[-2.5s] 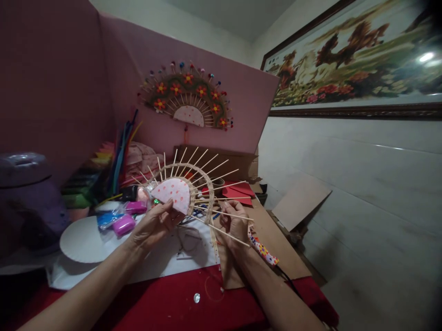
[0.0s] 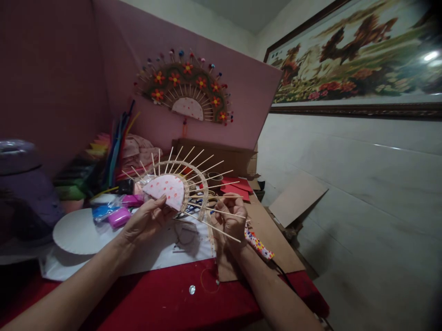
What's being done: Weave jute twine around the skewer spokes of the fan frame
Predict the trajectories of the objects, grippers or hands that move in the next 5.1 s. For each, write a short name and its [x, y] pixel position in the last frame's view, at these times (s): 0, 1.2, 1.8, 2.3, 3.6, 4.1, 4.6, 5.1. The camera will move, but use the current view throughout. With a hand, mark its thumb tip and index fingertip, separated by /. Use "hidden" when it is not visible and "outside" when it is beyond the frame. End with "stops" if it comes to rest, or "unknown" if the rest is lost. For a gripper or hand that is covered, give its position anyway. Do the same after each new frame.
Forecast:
skewer fan frame with pink dotted center: [171, 185] [174, 185] [176, 187] [176, 188] [176, 186] [175, 187] [178, 186] [172, 167]
jute twine strand: [204, 213] [203, 222] [203, 223] [203, 223] [193, 226] [190, 227] [199, 227] [193, 220]
left hand: [168, 198]/[169, 190] [172, 200]/[173, 188] [173, 201]/[176, 191] [173, 201]/[176, 190] [170, 199]/[173, 189] [170, 199]/[172, 190] [181, 205]/[183, 194] [186, 183]/[191, 175]
right hand: [219, 200]/[226, 197] [214, 205]/[214, 203] [215, 207]/[217, 205] [215, 208]/[216, 205] [212, 213]/[211, 210] [211, 215]/[210, 212] [210, 219]/[208, 215] [214, 210]/[211, 209]

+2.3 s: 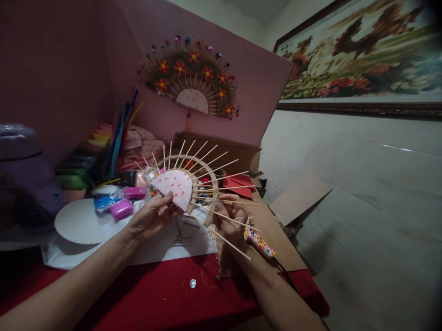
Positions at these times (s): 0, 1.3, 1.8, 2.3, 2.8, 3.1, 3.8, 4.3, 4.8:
skewer fan frame with pink dotted center: [179, 181] [178, 180] [178, 180] [181, 179] [176, 160] [178, 149] [164, 146] [170, 147] [185, 153]
jute twine strand: [205, 218] [196, 221] [193, 222] [201, 222] [195, 214] [200, 202] [191, 200] [190, 202] [194, 213]
left hand: [175, 194]/[178, 183] [173, 193]/[176, 182] [172, 192]/[174, 183] [184, 199]/[186, 187] [189, 177]/[194, 168] [189, 167]/[196, 158] [179, 162]/[187, 157] [191, 168]/[196, 160] [200, 168]/[205, 166]
right hand: [218, 203]/[220, 200] [215, 208]/[214, 205] [215, 210]/[213, 207] [213, 214]/[210, 210] [217, 205]/[214, 204] [215, 205]/[211, 202] [212, 208]/[210, 210] [208, 210]/[203, 204] [208, 212]/[202, 204]

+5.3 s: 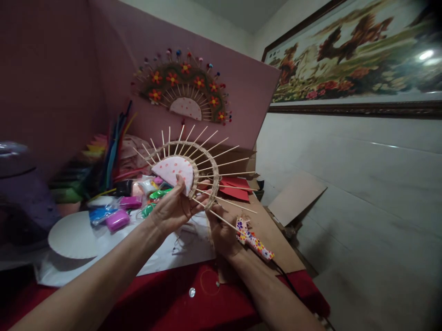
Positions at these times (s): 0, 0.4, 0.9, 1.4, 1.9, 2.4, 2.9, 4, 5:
skewer fan frame with pink dotted center: [180, 166] [171, 176] [172, 180] [173, 180] [177, 181] [177, 182] [176, 182] [173, 181] [151, 172]
jute twine strand: [193, 223] [192, 231] [201, 222] [202, 219] [204, 213] [205, 214] [202, 219] [197, 224] [196, 225]
left hand: [185, 176]/[202, 180] [181, 187]/[192, 187] [181, 190]/[191, 188] [183, 191]/[191, 189] [185, 193]/[194, 190] [185, 193]/[192, 190] [181, 191]/[191, 190] [179, 190]/[190, 189] [170, 183]/[180, 183]
right hand: [208, 211]/[203, 212] [209, 210]/[202, 213] [213, 211]/[210, 202] [211, 213]/[209, 202] [213, 207]/[218, 197] [217, 206]/[219, 202] [217, 210]/[213, 205] [205, 214]/[202, 210] [202, 222]/[201, 228]

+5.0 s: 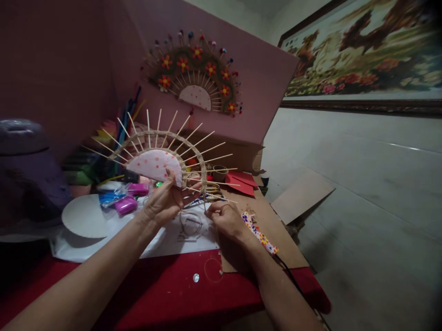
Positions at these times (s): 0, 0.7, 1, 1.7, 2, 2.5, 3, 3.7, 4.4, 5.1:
skewer fan frame with pink dotted center: [159, 159] [158, 159] [164, 162] [159, 165] [159, 164] [163, 164] [156, 162] [154, 160] [180, 171] [172, 169]
jute twine strand: [201, 214] [205, 208] [200, 215] [199, 215] [204, 211] [214, 192] [216, 190] [223, 191] [218, 204] [221, 194]
left hand: [177, 171]/[187, 172] [177, 171]/[185, 171] [188, 184]/[190, 180] [194, 189]/[198, 187] [193, 188]/[196, 185] [197, 191]/[201, 191] [195, 189]/[199, 188] [192, 192]/[196, 190] [203, 208]/[208, 208] [199, 205]/[206, 202]
right hand: [208, 212]/[206, 218] [205, 216]/[206, 221] [203, 210]/[207, 215] [196, 223]/[195, 228] [201, 217]/[201, 221] [220, 191]/[219, 196] [226, 190]/[225, 194] [241, 185]/[238, 187] [220, 193]/[219, 196] [231, 186]/[227, 191]

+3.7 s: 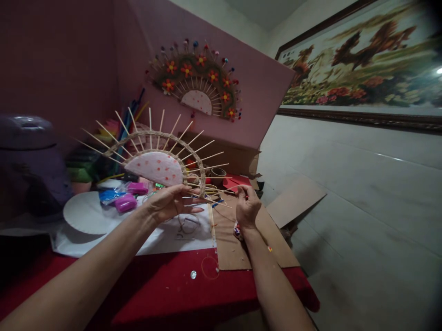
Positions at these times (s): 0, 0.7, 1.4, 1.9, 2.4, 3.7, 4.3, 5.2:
skewer fan frame with pink dotted center: [157, 160] [182, 171] [174, 169] [170, 168] [175, 169] [183, 169] [174, 165] [173, 164]
jute twine strand: [221, 192] [216, 204] [219, 195] [221, 196] [225, 198] [212, 209] [204, 212] [198, 215]
left hand: [192, 192]/[196, 190] [202, 207]/[208, 207] [199, 204]/[205, 202] [194, 202]/[198, 197] [190, 204]/[198, 200] [197, 208]/[209, 199] [196, 202]/[210, 189] [210, 183]/[211, 187]
right hand: [239, 187]/[236, 188] [219, 194]/[217, 197] [229, 188]/[225, 192] [238, 187]/[236, 190] [245, 185]/[242, 190] [218, 195]/[215, 197] [205, 205]/[202, 202] [201, 210]/[199, 210]

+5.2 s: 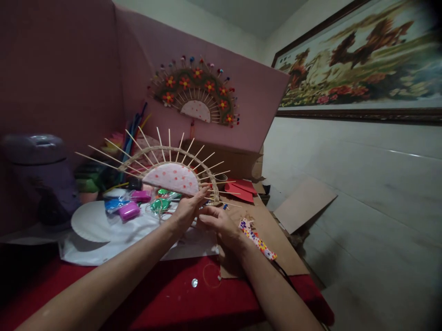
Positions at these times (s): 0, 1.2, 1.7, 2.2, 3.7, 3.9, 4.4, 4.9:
skewer fan frame with pink dotted center: [173, 172] hidden [212, 226] [212, 226] [209, 226] [210, 227] [215, 227] [216, 227]
jute twine strand: [199, 221] hidden [198, 210] [199, 207] [198, 199] [201, 196] [199, 195] [196, 197]

